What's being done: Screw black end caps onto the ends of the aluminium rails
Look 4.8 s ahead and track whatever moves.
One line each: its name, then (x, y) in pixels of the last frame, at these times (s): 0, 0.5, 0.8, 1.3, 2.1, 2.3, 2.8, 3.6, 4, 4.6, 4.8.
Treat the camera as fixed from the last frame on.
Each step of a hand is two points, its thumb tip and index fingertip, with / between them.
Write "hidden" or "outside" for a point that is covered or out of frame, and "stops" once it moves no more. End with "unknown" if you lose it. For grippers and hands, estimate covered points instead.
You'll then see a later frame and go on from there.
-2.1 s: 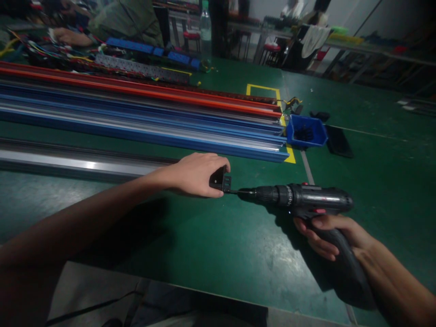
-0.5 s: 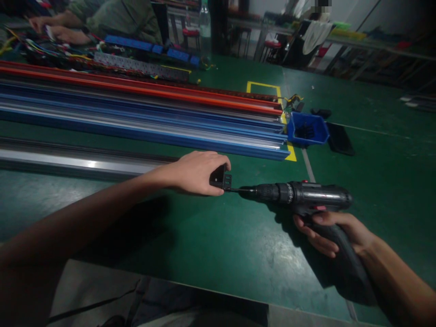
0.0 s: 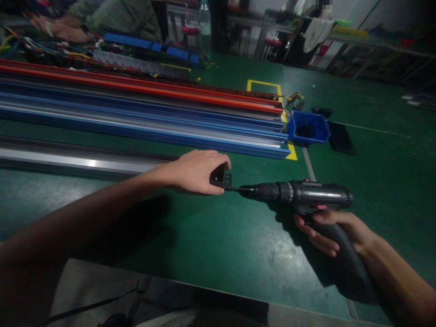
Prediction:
right hand: (316, 218)/(301, 223) (315, 218)/(302, 222) (315, 217)/(302, 223) (314, 218)/(291, 219) (316, 219)/(304, 228) stops

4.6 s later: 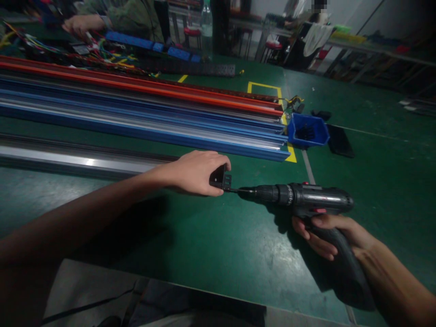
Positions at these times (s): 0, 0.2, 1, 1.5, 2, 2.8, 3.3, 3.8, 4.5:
left hand: (221, 191)/(227, 171) (221, 191)/(228, 171) (221, 192)/(228, 172) (221, 192)/(228, 172) (221, 191)/(228, 171) (222, 192)/(228, 171) (221, 191)/(228, 171) (221, 191)/(229, 177) (221, 191)/(224, 180)

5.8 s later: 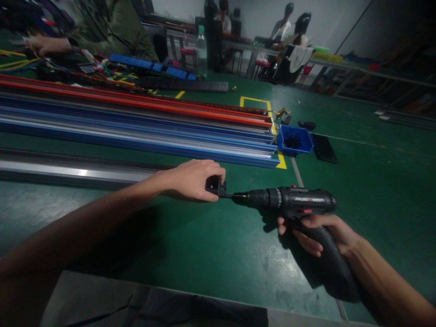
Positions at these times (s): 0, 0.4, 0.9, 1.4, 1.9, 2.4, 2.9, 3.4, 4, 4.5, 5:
right hand: (304, 223)/(281, 220) (307, 218)/(295, 226) (302, 218)/(283, 206) (300, 217)/(281, 219) (303, 212)/(284, 223) (301, 219)/(287, 224) (301, 218)/(289, 226) (302, 215)/(288, 225) (299, 217)/(290, 228) stops

